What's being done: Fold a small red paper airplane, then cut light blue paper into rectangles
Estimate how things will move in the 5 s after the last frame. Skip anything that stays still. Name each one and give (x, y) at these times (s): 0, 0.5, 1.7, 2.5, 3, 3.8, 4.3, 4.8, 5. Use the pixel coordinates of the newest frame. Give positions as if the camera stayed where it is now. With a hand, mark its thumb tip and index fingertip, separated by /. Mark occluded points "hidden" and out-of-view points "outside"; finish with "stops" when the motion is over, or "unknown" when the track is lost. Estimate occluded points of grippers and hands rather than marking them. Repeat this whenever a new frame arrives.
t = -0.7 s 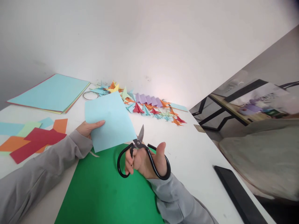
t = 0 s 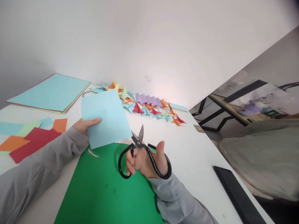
light blue paper sheet: (107, 119) (109, 124) (110, 127) (110, 127) stops
left hand: (104, 120)/(102, 109) (106, 124)/(106, 114) (99, 118)/(105, 116) (107, 121)/(105, 110) (101, 121)/(105, 113) (104, 120)/(107, 118) (107, 123)/(105, 113) (107, 123)/(103, 114) (107, 124)/(103, 115)
right hand: (162, 138)/(126, 139) (155, 135)/(126, 143) (158, 135)/(131, 144) (159, 132)/(129, 130) (159, 133)/(130, 130) (157, 132)/(129, 130) (156, 133)/(128, 131) (159, 132)/(130, 128) (158, 132)/(130, 128)

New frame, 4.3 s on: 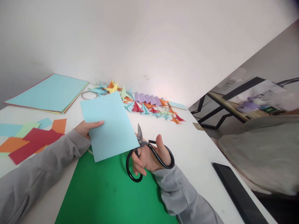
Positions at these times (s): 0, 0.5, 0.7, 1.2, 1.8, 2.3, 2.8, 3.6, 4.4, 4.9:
black-handled scissors: (142, 144) (141, 142) (141, 141) (142, 140) (142, 146) (142, 150) (142, 150) (143, 142) (144, 139) (143, 141)
light blue paper sheet: (108, 126) (107, 126) (107, 127) (106, 125) (108, 131) (109, 135) (108, 136) (111, 131) (111, 129) (114, 133)
left hand: (107, 122)/(105, 113) (106, 123)/(102, 114) (106, 124)/(102, 115) (106, 122)/(103, 117) (108, 127)/(107, 119) (109, 130)/(109, 122) (108, 129)/(108, 124) (110, 127)/(107, 119) (110, 125)/(106, 118) (110, 127)/(109, 121)
right hand: (155, 131)/(128, 131) (158, 130)/(129, 127) (158, 130)/(130, 127) (159, 130)/(130, 127) (158, 131)/(127, 136) (157, 134)/(125, 141) (158, 136)/(126, 140) (159, 130)/(128, 132) (161, 129)/(131, 128) (159, 130)/(131, 130)

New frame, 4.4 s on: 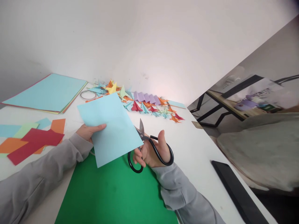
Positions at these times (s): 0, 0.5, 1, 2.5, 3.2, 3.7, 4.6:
light blue paper sheet: (110, 128) (113, 133) (113, 134) (113, 138) (116, 146) (117, 145) (117, 153)
left hand: (109, 124)/(105, 118) (110, 127)/(108, 121) (108, 124)/(106, 116) (109, 127)/(105, 123) (104, 121)/(106, 121) (109, 125)/(109, 119) (113, 130)/(111, 124)

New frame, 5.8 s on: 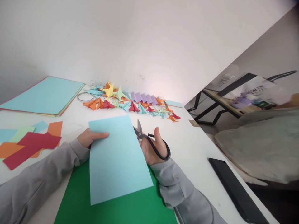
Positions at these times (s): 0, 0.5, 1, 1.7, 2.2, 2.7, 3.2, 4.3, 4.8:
black-handled scissors: (141, 136) (142, 135) (142, 136) (141, 138) (142, 136) (142, 135) (142, 134) (156, 127) (156, 128)
light blue paper sheet: (118, 156) (123, 156) (124, 160) (121, 162) (122, 159) (123, 163) (122, 167) (120, 159) (120, 152)
left hand: (112, 134)/(112, 129) (112, 134)/(113, 131) (112, 135)/(109, 133) (111, 134)/(108, 133) (110, 131)/(107, 133) (112, 133)/(108, 136) (113, 135)/(110, 138) (111, 139)/(110, 132) (109, 134)/(107, 129)
right hand: (154, 126)/(130, 127) (155, 125)/(131, 126) (155, 126)/(130, 127) (155, 126)/(128, 134) (155, 126)/(130, 127) (156, 124)/(130, 126) (157, 125)/(130, 129) (152, 131)/(158, 125) (152, 130)/(154, 126)

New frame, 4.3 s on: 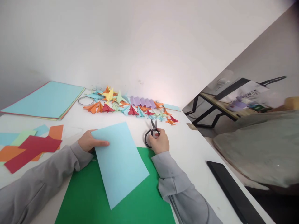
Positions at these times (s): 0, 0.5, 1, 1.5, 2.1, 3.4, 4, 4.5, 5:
light blue paper sheet: (119, 162) (120, 155) (118, 154) (123, 143) (122, 145) (125, 147) (123, 140) (120, 143) (124, 139)
left hand: (111, 142)/(110, 136) (109, 137)/(107, 132) (108, 131)/(106, 127) (111, 139)/(104, 132) (109, 134)/(104, 130) (62, 116)/(57, 111) (111, 142)/(118, 128) (102, 137)/(115, 122) (112, 142)/(116, 129)
right hand: (151, 134)/(157, 128) (151, 133)/(152, 130) (134, 139)/(135, 144) (139, 134)/(143, 142) (137, 137)/(138, 141) (139, 133)/(143, 139) (148, 127)/(144, 126) (132, 143)/(131, 133) (133, 143)/(134, 133)

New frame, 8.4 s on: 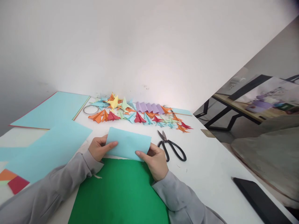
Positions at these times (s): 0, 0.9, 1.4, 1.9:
light blue paper sheet: (128, 144) (130, 151) stops
right hand: (137, 152)/(140, 143) (141, 147)/(144, 151) (142, 145)/(145, 152) (143, 144)/(147, 153)

